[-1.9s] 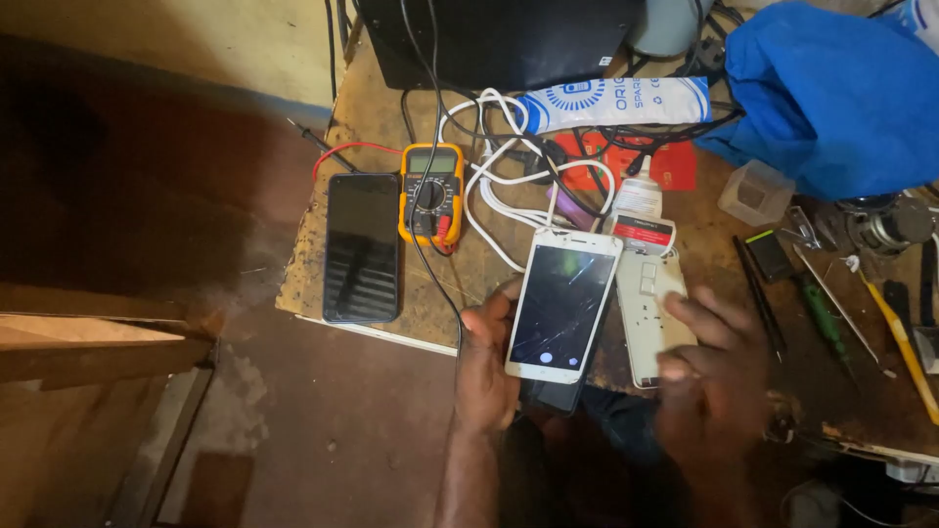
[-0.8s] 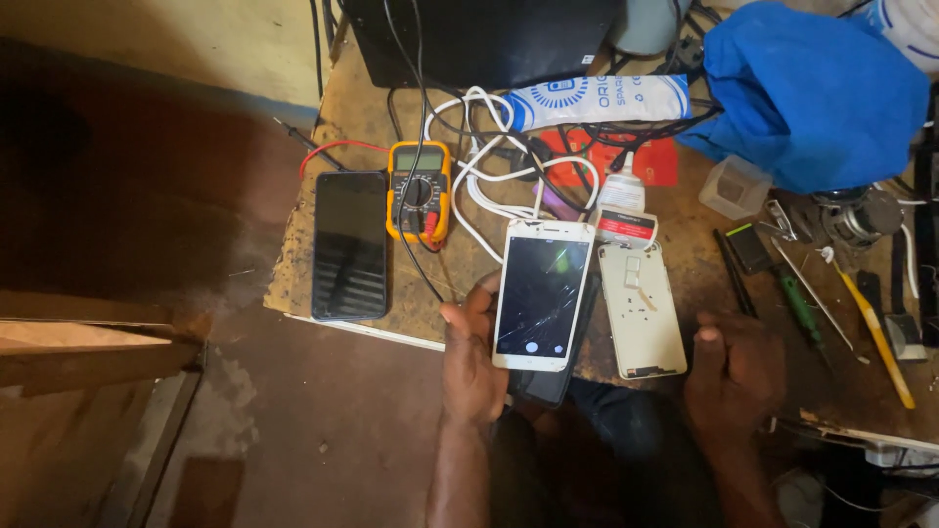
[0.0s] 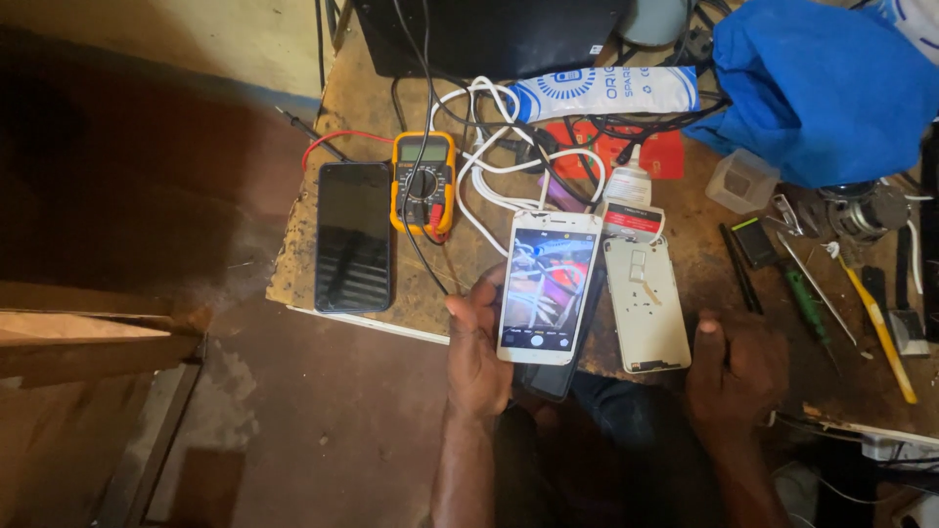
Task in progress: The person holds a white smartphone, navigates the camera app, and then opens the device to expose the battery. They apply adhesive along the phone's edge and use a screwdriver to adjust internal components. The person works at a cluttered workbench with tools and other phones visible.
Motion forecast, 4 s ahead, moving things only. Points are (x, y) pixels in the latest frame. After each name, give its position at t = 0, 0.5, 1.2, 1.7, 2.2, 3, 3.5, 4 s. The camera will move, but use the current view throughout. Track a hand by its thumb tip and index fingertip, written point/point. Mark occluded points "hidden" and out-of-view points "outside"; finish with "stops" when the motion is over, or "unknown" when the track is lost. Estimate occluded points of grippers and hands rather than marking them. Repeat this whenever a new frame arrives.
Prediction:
right hand: (715, 322)/(701, 324) (715, 321)/(706, 326) (717, 318)/(709, 341) (722, 324)/(706, 327) (633, 415)/(614, 409) (555, 416)/(556, 399) (567, 402)/(569, 379) (551, 410)/(550, 396)

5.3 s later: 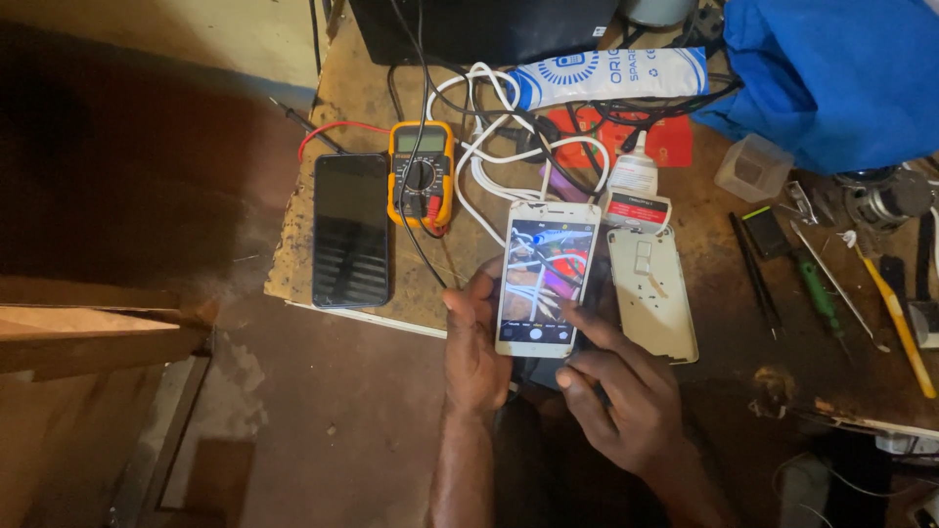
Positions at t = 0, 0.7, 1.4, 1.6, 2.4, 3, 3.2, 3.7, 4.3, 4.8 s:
right hand: (566, 371)/(574, 373) (571, 401)/(580, 401) (593, 396)/(596, 391) (592, 398)/(594, 393) (585, 397)/(585, 396) (582, 397)/(581, 395) (579, 397)/(581, 395) (567, 411)/(573, 410) stops

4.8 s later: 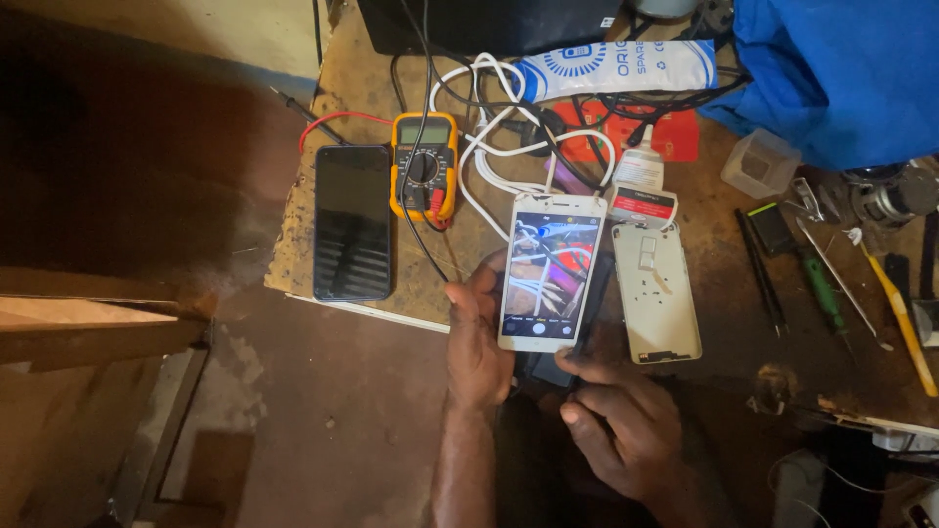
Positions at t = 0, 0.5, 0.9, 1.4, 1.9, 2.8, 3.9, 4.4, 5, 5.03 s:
left hand: (451, 290)/(528, 252) (452, 289)/(528, 250) (451, 290)/(529, 248) (451, 290)/(529, 248) (451, 290)/(527, 252) (450, 291)/(525, 251) (450, 290)/(527, 246) (456, 288)/(529, 248) (475, 287)/(530, 252) (477, 288)/(531, 252)
right hand: (569, 407)/(573, 409) (565, 406)/(568, 406) (573, 406)/(575, 406) (552, 423)/(557, 418) (536, 415)/(540, 402) (536, 431)/(540, 416) (540, 425)/(542, 413) (559, 418)/(554, 407) (601, 368)/(607, 331) (600, 366)/(608, 327)

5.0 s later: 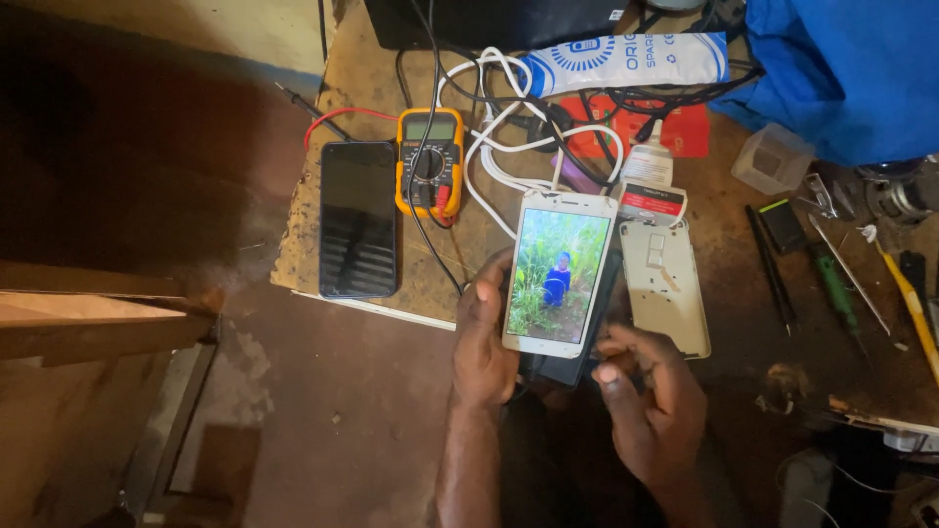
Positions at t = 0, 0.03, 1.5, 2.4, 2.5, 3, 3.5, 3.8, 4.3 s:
white smartphone: (559, 274) (559, 275) (578, 288) (576, 289) (574, 289) (573, 286) stops
left hand: (480, 287)/(536, 251) (482, 288)/(537, 251) (499, 302)/(549, 258) (509, 300)/(549, 253) (512, 301)/(554, 252) (506, 299)/(548, 253) stops
right hand: (607, 368)/(613, 332) (606, 367)/(614, 328) (608, 338)/(591, 315) (577, 374)/(577, 345) (592, 368)/(596, 333) (613, 373)/(615, 349) (614, 378)/(616, 351) (607, 388)/(593, 366) (579, 396)/(571, 376)

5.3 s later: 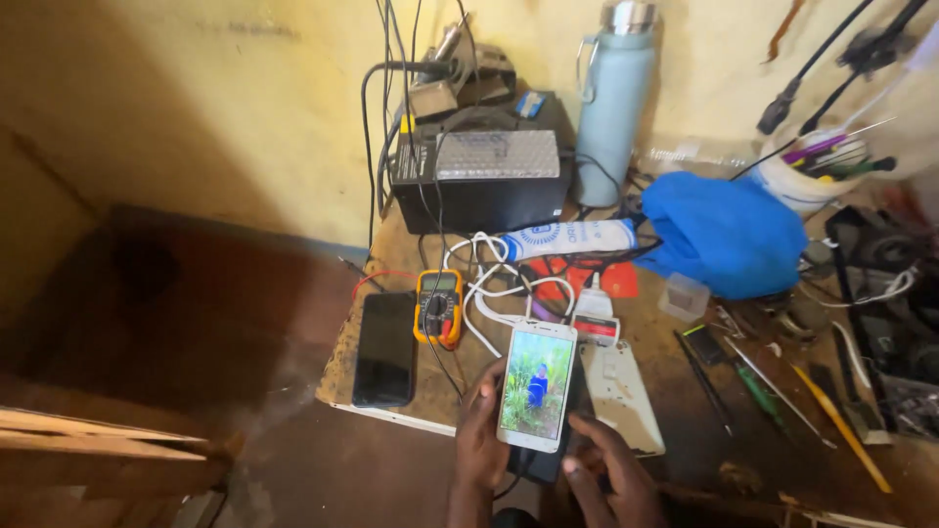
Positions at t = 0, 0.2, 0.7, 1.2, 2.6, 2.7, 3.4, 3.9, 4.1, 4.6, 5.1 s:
white smartphone: (537, 386) (542, 377) (544, 380) (532, 383) (467, 383) (449, 382) (444, 385) (443, 385) (436, 387) (433, 388) (427, 389)
black charging cable: (450, 378) (450, 378) (450, 378) (450, 378) (505, 472) (498, 471) (504, 463) (506, 464) (499, 464) (492, 462) (486, 460)
left hand: (488, 386)/(523, 357) (497, 383)/(525, 353) (501, 394)/(528, 355) (491, 388)/(517, 361) (489, 399)/(481, 341) (435, 394)/(474, 339) (395, 402)/(465, 339) (395, 401)/(463, 335) (390, 402)/(458, 338) (387, 400)/(454, 340) (381, 401)/(447, 339)
right hand: (569, 459)/(572, 418) (562, 449)/(578, 399) (562, 439)/(570, 392) (565, 428)/(553, 402) (524, 447)/(518, 428) (510, 456)/(509, 439) (483, 453)/(490, 441) (485, 448)/(490, 440) (484, 449)/(486, 439) (483, 449)/(488, 444) (473, 445)/(482, 446)

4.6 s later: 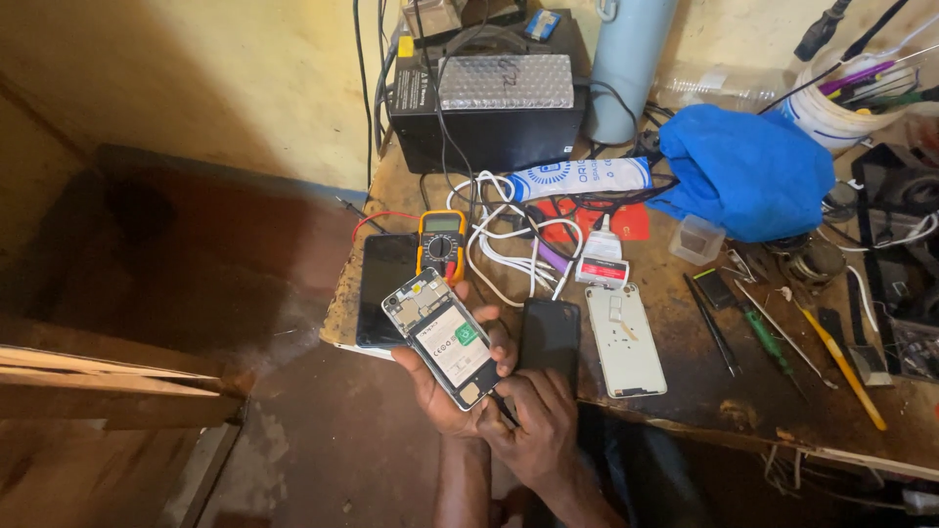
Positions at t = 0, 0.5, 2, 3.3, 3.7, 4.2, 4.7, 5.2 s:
white smartphone: (443, 339) (437, 339) (402, 340) (531, 338) (537, 342) stops
black charging cable: (505, 411) (499, 408) (541, 319) (477, 303) stops
left hand: (396, 351)/(464, 290) (391, 352)/(457, 289) (376, 357)/(415, 307) (552, 359)/(529, 293) (554, 375)/(531, 293) (557, 374)/(532, 291) (559, 374)/(538, 294) (559, 376)/(542, 294)
right hand: (495, 398)/(501, 393) (485, 394)/(495, 395) (562, 319)/(551, 309) (559, 348)/(554, 346) (561, 348)/(557, 349) (563, 352)/(558, 352) stops

